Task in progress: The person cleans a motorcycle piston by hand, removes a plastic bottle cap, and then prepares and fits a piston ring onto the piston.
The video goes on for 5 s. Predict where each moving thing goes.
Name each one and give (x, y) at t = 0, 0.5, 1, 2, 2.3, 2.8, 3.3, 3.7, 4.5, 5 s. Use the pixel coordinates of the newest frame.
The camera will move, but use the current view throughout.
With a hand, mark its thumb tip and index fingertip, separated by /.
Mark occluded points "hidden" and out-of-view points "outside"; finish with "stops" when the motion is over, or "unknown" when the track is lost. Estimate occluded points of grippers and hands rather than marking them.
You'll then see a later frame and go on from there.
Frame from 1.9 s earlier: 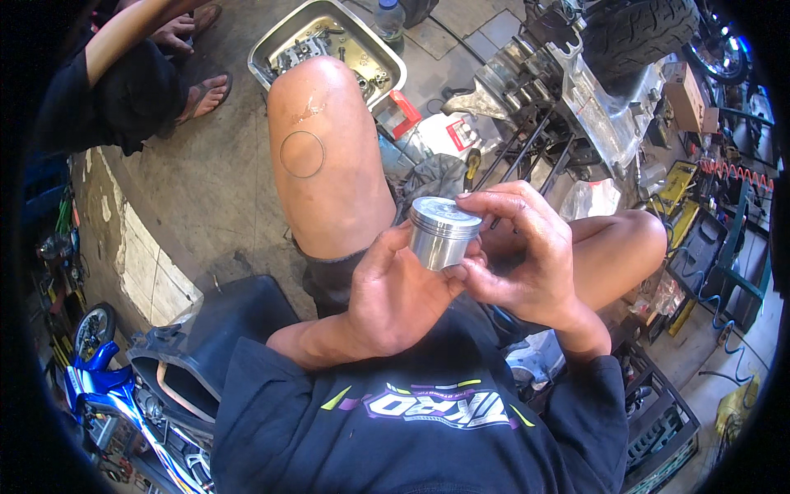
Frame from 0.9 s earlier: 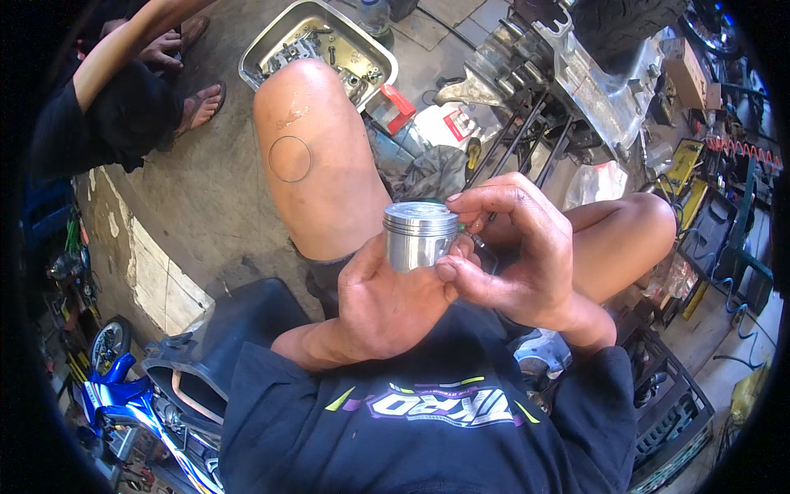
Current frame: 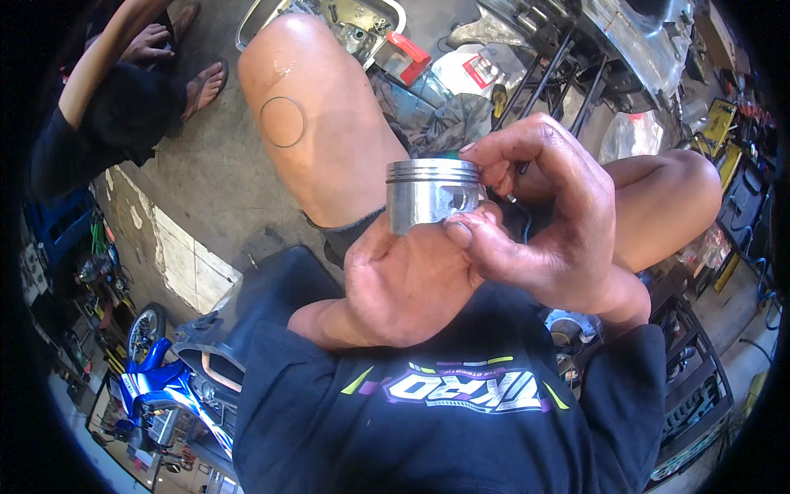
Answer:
silver metal piston: (432, 195) (434, 195) (440, 209) (458, 234) (467, 245) (472, 249) (463, 237) (454, 213) (454, 223) (452, 213)
left hand: (405, 205)/(474, 174) (406, 201)/(472, 178) (379, 216)/(416, 159) (457, 258)/(403, 200) (462, 265)/(417, 219) (466, 269)/(426, 220) (460, 269)/(414, 191) (441, 215)/(416, 158) (426, 207)/(439, 167) (400, 200)/(441, 174)
right hand: (462, 219)/(483, 151) (469, 221)/(486, 153) (475, 259)/(481, 166) (475, 247)/(457, 167) (481, 261)/(465, 181) (483, 264)/(475, 190) (472, 269)/(467, 180) (464, 244)/(456, 156) (463, 262)/(481, 185) (478, 245)/(473, 158)

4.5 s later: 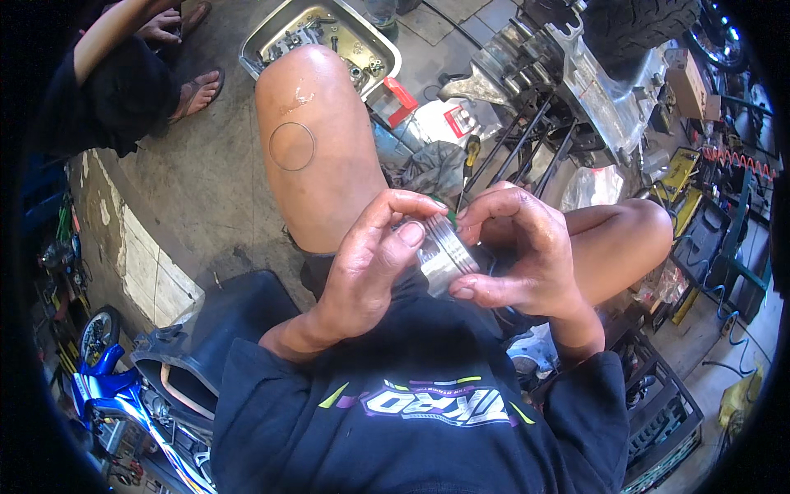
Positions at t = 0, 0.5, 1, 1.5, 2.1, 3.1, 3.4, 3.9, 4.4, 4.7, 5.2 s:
silver metal piston: (442, 253) (443, 244) (449, 247) (453, 253) (454, 256) (456, 267) (457, 268) (460, 267) (460, 269) (467, 260) (461, 267)
left hand: (421, 238)/(430, 206) (407, 230)/(431, 213) (440, 270)/(427, 208) (445, 283)/(431, 215) (445, 295)/(435, 221) (449, 308)/(432, 232) (449, 310)/(432, 233) (451, 308)/(432, 232) (450, 291)/(426, 232) (450, 308)/(432, 204) (455, 290)/(470, 226)
right hand: (449, 285)/(466, 224) (460, 273)/(466, 201) (463, 279)/(459, 208) (465, 284)/(464, 213) (462, 289)/(467, 214) (459, 307)/(461, 232) (459, 308)/(460, 231) (460, 308)/(461, 227) (453, 314)/(459, 225) (458, 307)/(465, 222) (457, 311)/(458, 230)

